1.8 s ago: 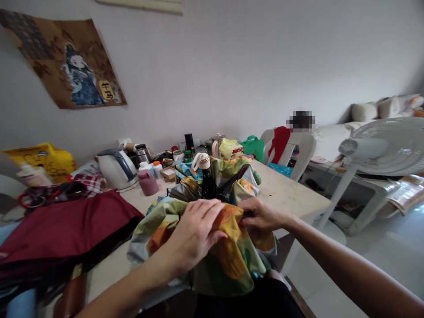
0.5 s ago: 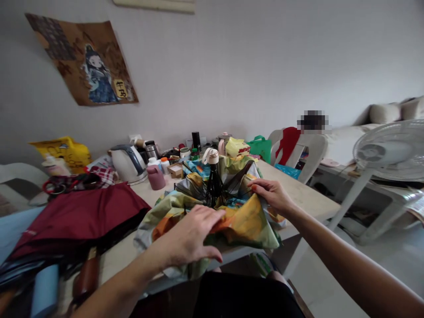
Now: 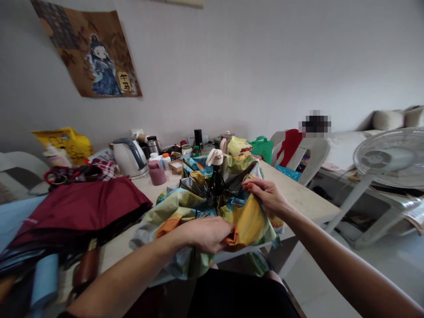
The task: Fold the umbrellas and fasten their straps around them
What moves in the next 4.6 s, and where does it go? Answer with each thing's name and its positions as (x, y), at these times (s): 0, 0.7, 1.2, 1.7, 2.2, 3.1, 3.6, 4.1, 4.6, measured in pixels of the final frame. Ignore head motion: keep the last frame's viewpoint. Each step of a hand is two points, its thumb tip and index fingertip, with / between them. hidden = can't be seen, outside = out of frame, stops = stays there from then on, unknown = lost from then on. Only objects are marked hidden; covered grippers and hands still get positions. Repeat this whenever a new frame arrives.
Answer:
left hand: (226, 244)/(232, 239) (209, 252)/(206, 238) (200, 268)/(203, 262) (236, 270)/(246, 274) (203, 265)/(208, 265) (160, 210)/(154, 204) (165, 188)/(168, 181) (179, 173)/(182, 173) (195, 231)/(196, 208)
right hand: (247, 184)/(242, 185) (247, 183)/(242, 185) (246, 174)/(243, 179) (244, 176)/(240, 181) (244, 176)/(241, 180) (247, 180)/(243, 176) (200, 212)/(196, 207) (223, 230)/(234, 234) (228, 215)/(239, 217)

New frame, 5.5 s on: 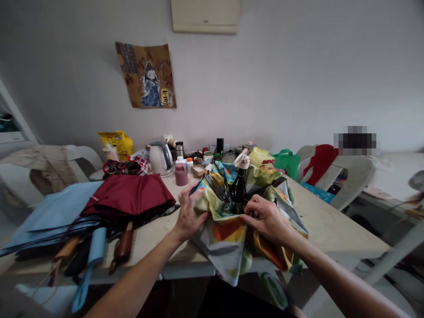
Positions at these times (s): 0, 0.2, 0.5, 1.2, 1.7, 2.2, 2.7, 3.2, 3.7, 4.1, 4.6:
yellow, green and blue patterned umbrella: (240, 217) (242, 216) (241, 215) (249, 214) (246, 214) (242, 217) (244, 224) (242, 229) (241, 226) (240, 227) (243, 224)
left hand: (207, 210)/(204, 191) (191, 220)/(196, 209) (192, 187)/(189, 178) (242, 195)/(231, 165) (249, 202)/(247, 181) (243, 197)/(243, 189) (245, 192)/(241, 193) (236, 198)/(230, 201) (242, 204)/(235, 196) (247, 201)/(242, 193) (242, 196)/(240, 192)
right hand: (242, 214)/(249, 219) (248, 211)/(252, 218) (245, 215)/(245, 208) (269, 192)/(272, 171) (243, 195)/(240, 191) (270, 196)/(265, 194) (277, 220)/(272, 225) (282, 215)/(280, 217) (278, 221)/(277, 225) (244, 197)/(242, 201) (284, 213)/(275, 202)

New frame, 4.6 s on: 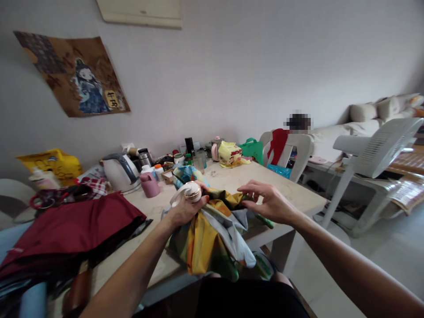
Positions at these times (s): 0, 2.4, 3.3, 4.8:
yellow, green and blue patterned umbrella: (211, 223) (208, 222) (207, 221) (207, 213)
left hand: (207, 195)/(206, 191) (206, 195)/(203, 187) (205, 193)/(200, 195) (195, 182)/(189, 182)

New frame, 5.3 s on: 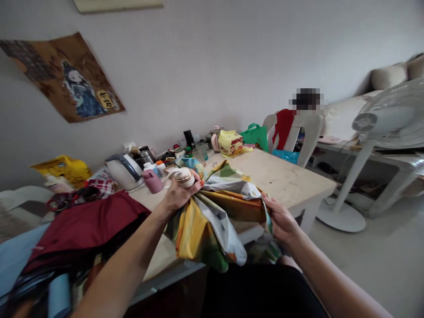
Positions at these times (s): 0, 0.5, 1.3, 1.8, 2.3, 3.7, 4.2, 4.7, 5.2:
yellow, green and blue patterned umbrella: (211, 212) (212, 206) (204, 207) (210, 187) (221, 182) (216, 173) (224, 182) (238, 182) (227, 186)
left hand: (202, 181)/(197, 181) (200, 175)/(196, 175) (200, 180)/(195, 184) (250, 229)/(243, 227) (238, 238)/(249, 221) (190, 181)/(202, 175) (229, 215)/(235, 200) (187, 199)/(177, 185) (181, 212)/(188, 205)
right hand: (259, 194)/(261, 193) (245, 230)/(240, 226) (271, 249)/(269, 260) (236, 213)/(228, 219) (228, 214)/(232, 218) unknown

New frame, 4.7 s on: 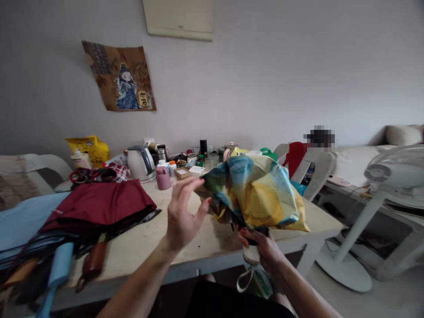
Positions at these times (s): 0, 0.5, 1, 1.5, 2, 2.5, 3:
yellow, green and blue patterned umbrella: (253, 196) (245, 196) (244, 197) (244, 194) (246, 195) (245, 195) (247, 198)
left hand: (209, 199)/(206, 184) (205, 208)/(207, 205) (208, 209)/(212, 210) (216, 216)/(219, 216) (208, 194)/(208, 194) (213, 218)/(210, 218) (206, 197)/(203, 203)

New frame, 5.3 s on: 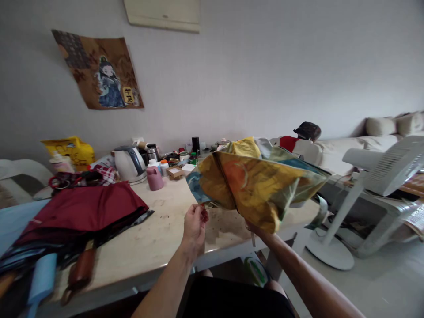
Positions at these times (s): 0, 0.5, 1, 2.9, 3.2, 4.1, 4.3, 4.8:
yellow, green and blue patterned umbrella: (252, 184) (252, 181) (236, 183) (233, 188) (227, 190) (218, 205) (212, 204) (246, 211)
left hand: (206, 204)/(201, 208) (236, 225)/(219, 212) (236, 248)/(228, 241) (241, 226)/(227, 211) unknown

